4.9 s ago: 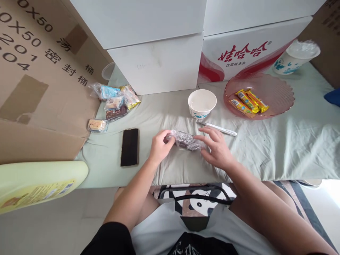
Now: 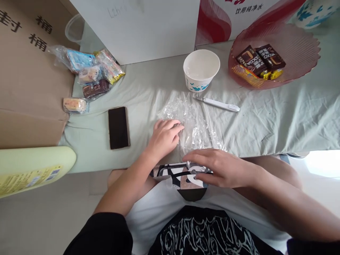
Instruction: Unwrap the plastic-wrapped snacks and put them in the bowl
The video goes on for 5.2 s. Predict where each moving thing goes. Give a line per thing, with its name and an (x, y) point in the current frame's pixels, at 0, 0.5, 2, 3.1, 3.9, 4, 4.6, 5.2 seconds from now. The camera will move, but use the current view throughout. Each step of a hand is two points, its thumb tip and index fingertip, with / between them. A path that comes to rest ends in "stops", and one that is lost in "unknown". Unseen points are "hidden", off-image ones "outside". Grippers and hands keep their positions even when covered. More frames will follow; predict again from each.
clear plastic wrap: (191, 127) (185, 124) (193, 125) (193, 128) (177, 80) (195, 48) hidden hidden
left hand: (174, 132)/(184, 130) (184, 163)/(185, 144) (186, 141)/(182, 132) unknown
right hand: (196, 169)/(184, 156) (193, 155)/(188, 153) (196, 136)/(191, 137) (195, 127)/(186, 127) (206, 119)/(201, 115) (208, 118)/(202, 114) (215, 116)/(208, 117) (152, 111)/(148, 107)

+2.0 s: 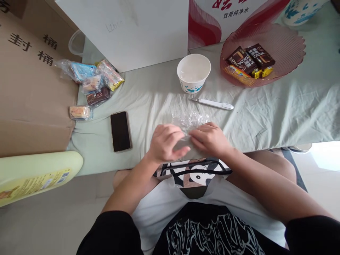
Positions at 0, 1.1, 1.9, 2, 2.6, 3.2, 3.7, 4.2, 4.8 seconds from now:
clear plastic wrap: (189, 125) (189, 127) (171, 84) (186, 55) hidden hidden hidden (195, 76) (195, 76)
bunch of yellow snack bars: (110, 74) (110, 74) (110, 74) (110, 74) (110, 74) (110, 74) (115, 80) (181, 113) (172, 133)
clear plastic wrap: (110, 74) (110, 74) (110, 74) (110, 74) (110, 74) (110, 74) (113, 79) (182, 114) (173, 134)
white utility knife: (213, 103) (213, 103) (213, 103) (213, 103) (213, 103) (213, 103) (213, 103) (213, 103) (203, 104)
right hand: (193, 135)/(189, 136) (190, 127)/(182, 127) (201, 119)/(196, 115) (203, 117)/(197, 114) (209, 115)/(203, 116) (151, 114)/(147, 110) (117, 85)/(122, 86) (188, 125)/(194, 125) (207, 108)/(205, 107)

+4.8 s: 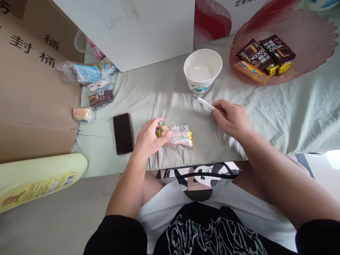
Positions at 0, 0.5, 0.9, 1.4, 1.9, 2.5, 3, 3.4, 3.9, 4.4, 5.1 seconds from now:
bunch of yellow snack bars: (176, 136) (168, 125) (177, 125) (163, 116) (187, 119) (177, 124) (178, 129) (181, 133) (184, 130) (193, 131) (289, 38)
clear plastic wrap: (177, 137) (169, 125) (177, 126) (162, 116) (179, 121) (181, 123) (172, 129) (184, 136) (181, 138) (181, 142) (179, 131)
white utility knife: (209, 106) (196, 100) (186, 121) (207, 113) (232, 110) stops
left hand: (169, 130)/(165, 121) (165, 127)/(157, 109) (176, 127)/(161, 105) (164, 120)/(152, 108) (162, 120)/(158, 125) (157, 121)/(153, 110) (157, 141)/(159, 144) (170, 138)/(167, 131) (165, 133)/(163, 138) (161, 121)/(173, 129) (144, 115)/(143, 118)
right hand: (213, 110)/(211, 109) (200, 105)/(198, 109) (194, 122)/(189, 121) (212, 113)/(210, 111) (193, 124)/(187, 112) (215, 113)/(212, 98) (199, 130)/(194, 134) (195, 147)/(198, 148) (192, 134)/(190, 124) (192, 121)/(188, 117) (256, 46)/(290, 14)

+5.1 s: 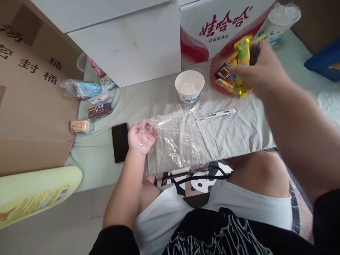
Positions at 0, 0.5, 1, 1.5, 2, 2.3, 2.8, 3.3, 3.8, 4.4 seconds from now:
bunch of yellow snack bars: (244, 65) (230, 79) stops
clear plastic wrap: (174, 136) (172, 130) (171, 133) (185, 127) (185, 123) (184, 125) (188, 124) (181, 122) (190, 127) (186, 153)
left hand: (144, 124)/(143, 126) (146, 125)/(146, 128) (157, 141)/(148, 133) (161, 144)/(163, 145) (151, 126)/(152, 135) (151, 125)/(149, 128) (157, 125)/(152, 121) (154, 128)/(152, 124) (149, 126)/(158, 123) (179, 135)/(184, 140)
right hand: (225, 70)/(242, 52) (187, 165)/(175, 150) (194, 144)/(197, 145) (206, 118)/(213, 123) (211, 113)/(215, 117) (207, 121)/(212, 123) (215, 115)/(219, 110) (192, 135)/(190, 130) (207, 126)/(209, 131) (189, 139)/(190, 125)

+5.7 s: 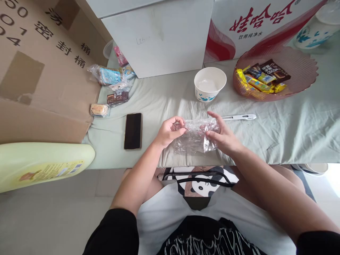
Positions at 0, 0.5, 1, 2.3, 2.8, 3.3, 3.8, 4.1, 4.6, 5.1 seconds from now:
clear plastic wrap: (194, 135) (192, 125) (194, 129) hidden (209, 86) stops
white utility knife: (235, 117) (235, 117) (235, 117) (235, 117) (235, 117) (235, 117) (235, 117) (235, 117) (230, 117) (200, 124)
blue snack packet: (119, 86) (119, 86) (119, 86) (119, 86) (119, 86) (119, 86) (123, 87) (166, 105) (185, 123) (187, 121)
clear plastic wrap: (119, 86) (119, 86) (119, 86) (119, 86) (119, 86) (119, 86) (123, 87) (167, 105) (185, 123) (187, 121)
left hand: (186, 131)/(180, 127) (186, 124)/(184, 124) (182, 128)/(179, 124) (212, 80)/(210, 78) (204, 103)/(198, 111) (129, 114)/(123, 126) (119, 109)/(115, 125) (153, 109)/(150, 116) (187, 126)/(176, 111) (188, 128)/(181, 112)
right hand: (203, 133)/(205, 116) (199, 130)/(201, 126) (205, 133)/(210, 121) (237, 101)/(233, 101) (229, 109)/(228, 109) (150, 118)/(149, 115) (131, 93)/(123, 86) (168, 112)/(169, 103) (232, 118)/(226, 110) (202, 127)/(198, 122)

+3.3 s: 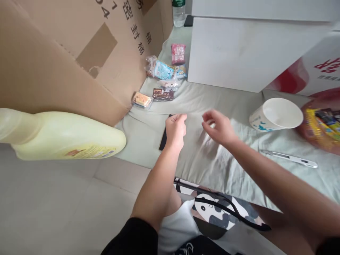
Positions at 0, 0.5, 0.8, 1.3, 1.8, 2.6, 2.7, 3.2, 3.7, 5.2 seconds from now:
white utility knife: (290, 158) (290, 158) (290, 158) (286, 153) (258, 151) (285, 153) (291, 155) stops
blue snack packet: (169, 84) (176, 83) (231, 119) (237, 142) (241, 142) (226, 134) (234, 138) (244, 143) (253, 147) outside
clear plastic wrap: (169, 84) (176, 83) (230, 119) (235, 142) (238, 141) (222, 133) (227, 136) (232, 140) (232, 143) (222, 153)
left hand: (188, 115)/(177, 125) (178, 106)/(168, 121) (219, 119)/(208, 124) (242, 147)/(229, 126) (239, 149)/(236, 129) (225, 134)/(220, 131) (227, 129)/(221, 130) (205, 126)/(201, 119) (222, 137)/(218, 140) (220, 135)/(210, 138)
right hand: (202, 125)/(201, 121) (182, 91)/(177, 82) (229, 126)/(228, 117) (291, 155)/(284, 144) (262, 155)/(256, 148) (271, 151)/(266, 142) (258, 154)/(255, 142) (279, 153)/(275, 149) (265, 157)/(260, 158) (339, 137)/(337, 121)

